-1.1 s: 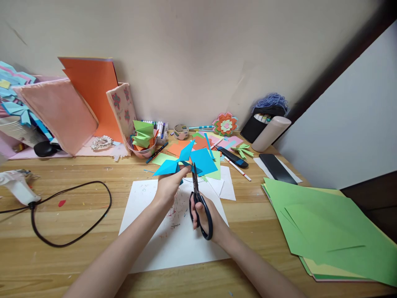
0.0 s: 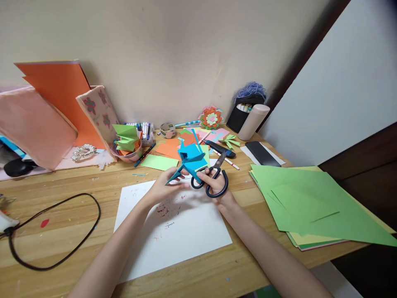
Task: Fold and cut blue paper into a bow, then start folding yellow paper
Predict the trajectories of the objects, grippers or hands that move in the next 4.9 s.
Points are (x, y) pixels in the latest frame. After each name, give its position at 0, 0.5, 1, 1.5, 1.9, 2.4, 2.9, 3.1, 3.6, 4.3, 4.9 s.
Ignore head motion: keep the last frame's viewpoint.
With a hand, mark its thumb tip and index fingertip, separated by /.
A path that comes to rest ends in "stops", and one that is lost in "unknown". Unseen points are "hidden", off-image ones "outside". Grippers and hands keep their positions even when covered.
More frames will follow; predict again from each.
blue folded paper bow: (184, 165) (182, 166) (153, 156) (166, 162) (166, 162) (166, 163) (166, 164) (165, 164) (149, 156) (179, 166) (170, 162)
black scissors: (215, 172) (216, 174) (192, 190) (189, 193) (189, 194) (189, 195) (189, 196) (189, 196) (186, 200) (212, 176) (222, 173)
left hand: (190, 183)/(190, 173) (191, 174)/(188, 174) (166, 160)/(164, 161) (179, 166)/(178, 171) (180, 167)/(178, 172) (180, 166)/(178, 172) (180, 167)/(177, 172) (179, 166)/(177, 171) (164, 158)/(161, 159) (188, 173)/(187, 176) (179, 167)/(175, 168)
right hand: (197, 173)/(206, 173) (195, 174)/(204, 175) (197, 180)/(184, 197) (195, 183)/(183, 203) (194, 185)/(184, 203) (190, 194)/(184, 205) (186, 198)/(185, 205) (185, 199)/(184, 204) (187, 199)/(181, 210) (193, 177)/(203, 178) (202, 170)/(213, 172)

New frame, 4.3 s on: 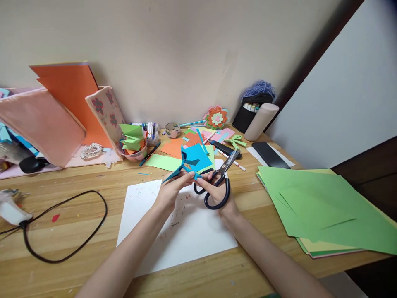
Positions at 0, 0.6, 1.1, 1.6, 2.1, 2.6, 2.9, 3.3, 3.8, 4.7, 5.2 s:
blue folded paper bow: (184, 166) (175, 162) (187, 165) (185, 165) (186, 166) (185, 168) (185, 168) (169, 161) (187, 165) (187, 162) (188, 161)
black scissors: (218, 177) (229, 174) (226, 170) (221, 178) (223, 178) (223, 177) (221, 177) (220, 175) (223, 170) (202, 199) (215, 180)
left hand: (194, 173)/(192, 176) (184, 167)/(180, 168) (194, 176)/(190, 178) (193, 172)/(192, 174) (195, 174)/(194, 176) (196, 174)/(195, 177) (195, 174)/(193, 177) (180, 165)/(178, 166) (193, 177)/(191, 178) (198, 172)/(201, 172) (195, 173)/(193, 174)
right hand: (198, 178)/(209, 179) (208, 171)/(219, 173) (208, 170)/(218, 171) (199, 178)/(212, 179) (201, 177)/(213, 178) (201, 178)/(213, 179) (200, 177)/(212, 179) (202, 175)/(211, 177) (207, 169)/(215, 171) (201, 188)/(197, 192) (197, 178)/(204, 183)

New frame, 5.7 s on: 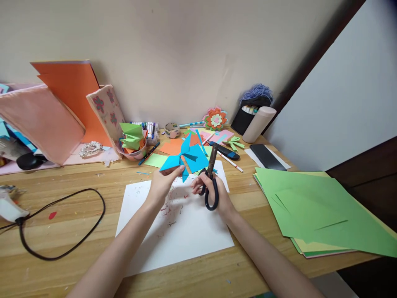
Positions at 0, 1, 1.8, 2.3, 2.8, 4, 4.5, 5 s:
blue folded paper bow: (181, 156) (172, 158) (172, 159) (172, 162) (172, 161) (171, 159) (176, 163) (187, 162)
black scissors: (210, 177) (194, 202) (193, 201) (192, 202) (191, 202) (188, 202) (201, 186) (210, 183)
left hand: (185, 167)/(184, 168) (175, 167)/(173, 167) (176, 167)/(173, 170) (177, 168)/(170, 175) (177, 167)/(169, 174) (174, 165)/(170, 169) (183, 175)/(192, 174) (193, 177)/(198, 175)
right hand: (201, 173)/(197, 181) (195, 198)/(195, 213) (195, 198)/(195, 213) (198, 201)/(193, 215) (194, 202)/(192, 214) (188, 206)/(189, 212) (189, 184)/(189, 188) (195, 180)/(203, 182)

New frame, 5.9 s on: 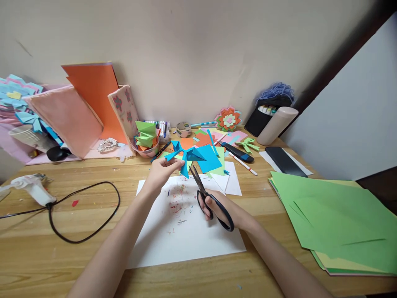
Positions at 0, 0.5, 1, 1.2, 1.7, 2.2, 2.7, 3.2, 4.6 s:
blue folded paper bow: (184, 154) (187, 161) (186, 162) (186, 163) (186, 163) (189, 166) (184, 154) (201, 163) (177, 154)
black scissors: (206, 198) (206, 202) (206, 201) (205, 202) (205, 201) (204, 204) (214, 187) (224, 181) (208, 196)
left hand: (186, 162)/(183, 163) (189, 168)/(187, 169) (188, 169)/(186, 174) (188, 168)/(185, 173) (187, 168)/(184, 174) (188, 172)/(182, 179) (187, 162)/(187, 164) (206, 174)/(205, 175) (187, 163)/(185, 166)
right hand: (206, 197)/(203, 208) (206, 202)/(208, 213) (201, 204)/(209, 210) (200, 205)/(208, 210) (195, 206)/(204, 212) (202, 206)/(208, 214) (211, 182)/(208, 196) (207, 179)/(207, 182) (212, 192)/(203, 209)

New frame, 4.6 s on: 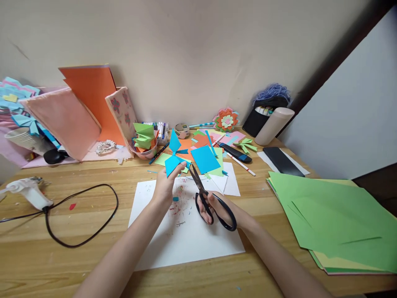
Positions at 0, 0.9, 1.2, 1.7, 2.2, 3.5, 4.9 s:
blue folded paper bow: (176, 156) (182, 162) (180, 160) (181, 161) (178, 160) (177, 161) (180, 163)
left hand: (185, 164)/(183, 167) (188, 174)/(187, 173) (188, 170)/(186, 170) (188, 171)/(187, 171) (188, 168)/(186, 168) (186, 169)/(185, 171) (193, 167)/(194, 171)
right hand: (210, 194)/(202, 210) (205, 206)/(217, 211) (204, 200)/(214, 208) (204, 203)/(216, 208) (205, 200)/(212, 208) (203, 203)/(214, 207) (203, 193)/(195, 207)

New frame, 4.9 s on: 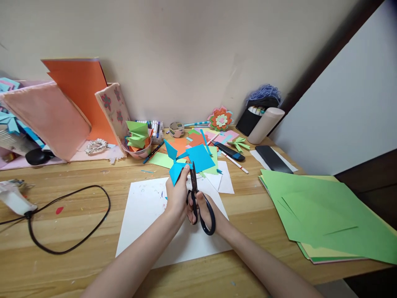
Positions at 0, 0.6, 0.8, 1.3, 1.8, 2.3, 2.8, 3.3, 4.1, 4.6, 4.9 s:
blue folded paper bow: (176, 162) (175, 162) (175, 163) (174, 162) (174, 162) (173, 160) (171, 149) (199, 162) (198, 176) (196, 176) (189, 171)
black scissors: (197, 198) (199, 197) (199, 198) (199, 197) (200, 198) (198, 198) (206, 191) (226, 171) (223, 173) (221, 173) (230, 170)
left hand: (188, 166)/(189, 170) (188, 166)/(189, 172) (188, 166)/(189, 173) (187, 166)/(187, 176) (187, 166)/(187, 176) (186, 165)/(187, 175) (177, 159)/(175, 160) (198, 178)/(193, 175) (201, 175)/(199, 181) (198, 174)/(197, 178) (191, 171)/(188, 174)
right hand: (199, 192)/(190, 206) (202, 192)/(192, 207) (201, 192)/(192, 207) (201, 193)/(194, 208) (202, 193)/(195, 208) (202, 195)/(193, 208) (205, 182)/(198, 197) (208, 171)/(214, 170) (210, 172)/(205, 172) (214, 168)/(208, 177) (222, 169)/(227, 175)

